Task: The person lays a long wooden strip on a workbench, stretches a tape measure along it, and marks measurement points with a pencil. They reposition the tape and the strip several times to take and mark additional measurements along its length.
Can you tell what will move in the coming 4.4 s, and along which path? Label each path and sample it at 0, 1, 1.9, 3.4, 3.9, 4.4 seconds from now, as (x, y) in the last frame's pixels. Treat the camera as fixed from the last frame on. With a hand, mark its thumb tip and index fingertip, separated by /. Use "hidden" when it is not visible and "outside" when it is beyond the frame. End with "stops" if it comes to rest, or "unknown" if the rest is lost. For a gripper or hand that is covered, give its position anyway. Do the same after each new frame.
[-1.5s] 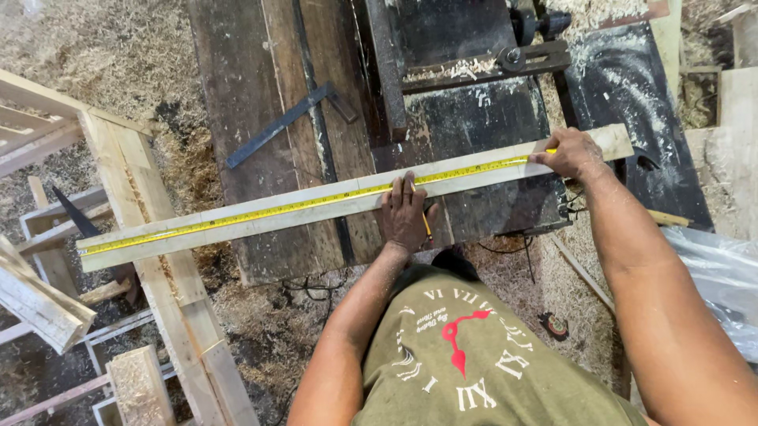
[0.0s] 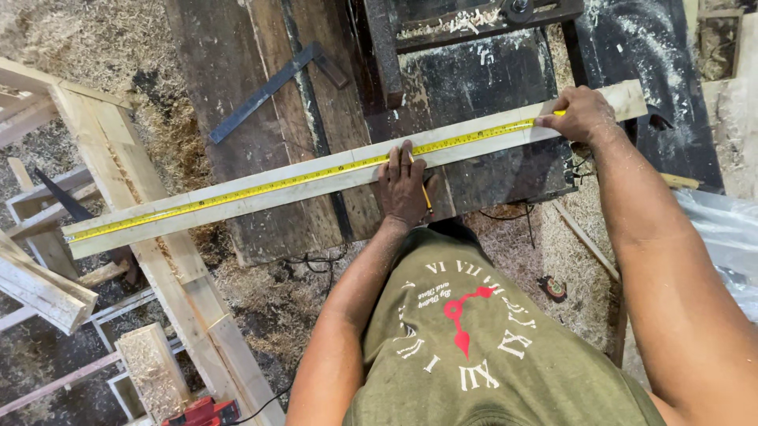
yellow tape measure: (339, 169) (346, 159) (350, 154) (348, 155) (352, 156) (343, 159)
yellow pencil: (426, 199) (426, 189) (317, 212) (316, 209) (318, 210) (322, 200)
left hand: (434, 179)/(420, 164) (434, 170)/(420, 155) (317, 186)/(294, 187) (316, 186)/(292, 185) (321, 185)/(297, 184) (331, 178)/(306, 177)
right hand: (536, 126)/(554, 117) (530, 117)/(549, 110) (517, 106)/(522, 122) (508, 115)/(517, 123) (515, 113)/(526, 118) (527, 118)/(550, 111)

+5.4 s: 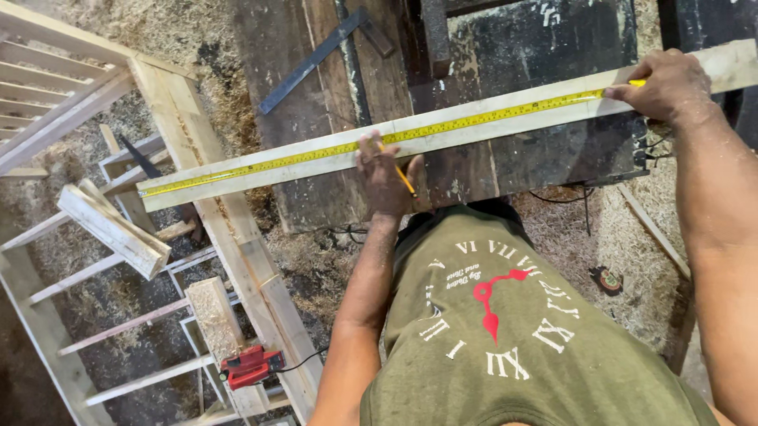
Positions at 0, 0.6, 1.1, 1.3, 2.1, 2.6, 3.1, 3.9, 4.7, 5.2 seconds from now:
yellow pencil: (404, 179) (450, 180) (441, 187) (425, 196) (405, 197) (383, 196) (376, 194) (371, 189) stops
left hand: (420, 158)/(394, 148) (469, 160)/(449, 143) (462, 170)/(442, 153) (444, 175)/(422, 162) (420, 175)/(399, 167) (394, 174)/(374, 169) (387, 173)/(368, 170) (378, 168)/(361, 163) (371, 163)/(352, 160) (371, 164)/(353, 159)
right hand: (601, 98)/(623, 87) (601, 97)/(620, 89) (601, 95)/(623, 87) (600, 97)/(623, 87) (602, 97)/(630, 87) (605, 94)/(633, 85) (606, 96)/(633, 88) (601, 86)/(630, 78) (593, 79)/(604, 90) (609, 89)/(635, 79)

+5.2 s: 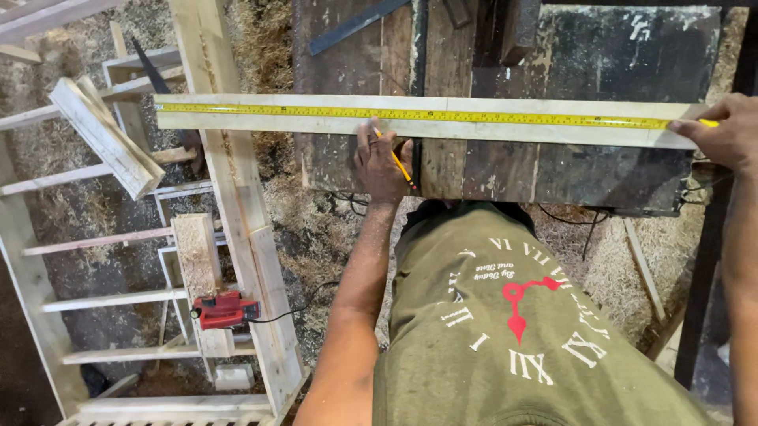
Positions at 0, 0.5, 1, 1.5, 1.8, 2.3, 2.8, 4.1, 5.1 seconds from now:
left hand: (410, 141)/(392, 132) (413, 144)/(392, 132) (416, 145)/(394, 132) (416, 152)/(399, 135) (416, 146)/(392, 131) (416, 144)/(389, 128) (427, 144)/(398, 123) (424, 141)/(392, 130) (391, 146)/(378, 138)
right hand: (664, 126)/(690, 123) (664, 130)/(704, 130) (662, 130)/(702, 130) (661, 142)/(680, 122) (658, 131)/(688, 125) (659, 132)/(687, 129) (662, 132)/(692, 119) (659, 135)/(689, 133) (650, 138)/(674, 138)

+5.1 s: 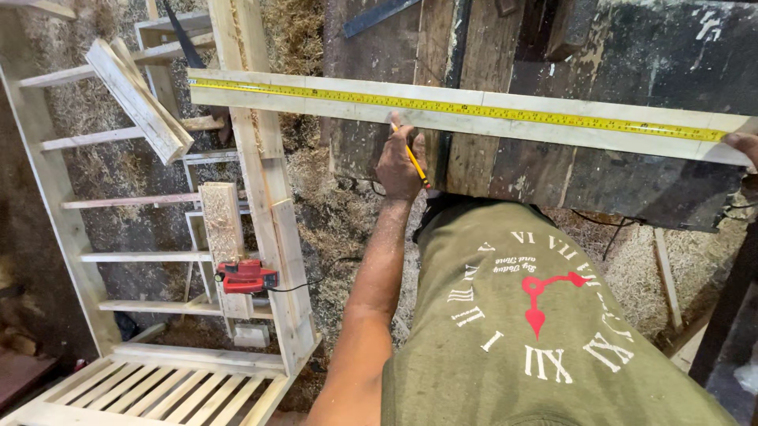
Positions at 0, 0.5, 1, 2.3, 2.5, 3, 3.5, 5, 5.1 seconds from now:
yellow tape measure: (464, 109) (464, 108) (463, 108) (441, 109) (456, 109) (458, 109) stops
left hand: (420, 136)/(408, 127) (429, 132)/(418, 123) (431, 135)/(417, 125) (431, 140)/(420, 130) (431, 140)/(421, 130) (431, 139)/(422, 130) (432, 139)/(421, 129) (585, 358)/(509, 314) (568, 386)/(467, 345)

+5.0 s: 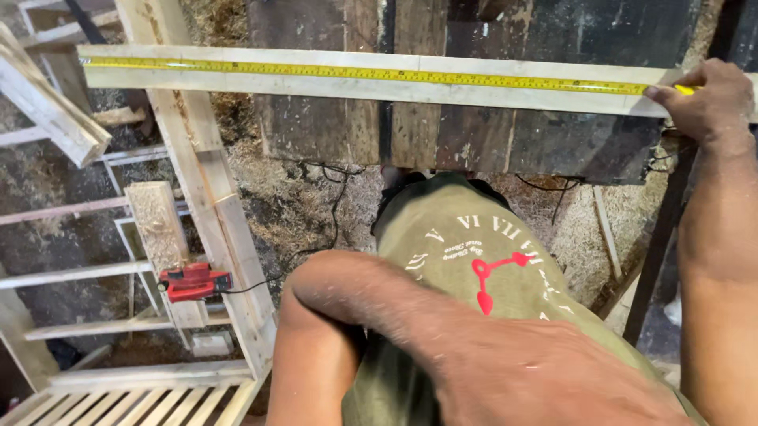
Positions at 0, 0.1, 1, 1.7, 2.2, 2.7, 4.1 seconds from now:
yellow pencil: hidden hidden (504, 423) outside (570, 410) (588, 391) (359, 128)
left hand: (522, 300)/(451, 268) (509, 330)/(413, 305) outside outside (471, 386)/outside (569, 404)/(645, 401) (371, 109)/(344, 96)
right hand: (654, 98)/(686, 94) (652, 98)/(682, 92) (649, 98)/(682, 91) (642, 102)/(669, 97) (639, 102)/(667, 97) (639, 99)/(668, 95) (639, 91)/(666, 88)

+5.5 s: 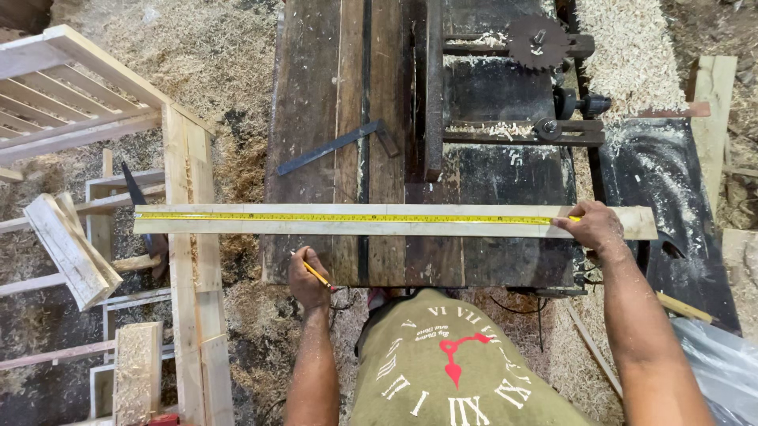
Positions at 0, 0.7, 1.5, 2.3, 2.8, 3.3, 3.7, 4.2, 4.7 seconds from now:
left hand: (311, 250)/(308, 249) (331, 247)/(311, 242) (322, 251)/(305, 243) (321, 251)/(307, 243) (322, 250)/(307, 242) (321, 254)/(307, 246) stops
right hand: (552, 224)/(572, 223) (550, 222)/(569, 218) (548, 214)/(563, 210) (549, 211)/(563, 209) (549, 213)/(564, 212) (553, 219)/(567, 216) (553, 222)/(573, 219) (552, 221)/(569, 219) (554, 224)/(576, 222)

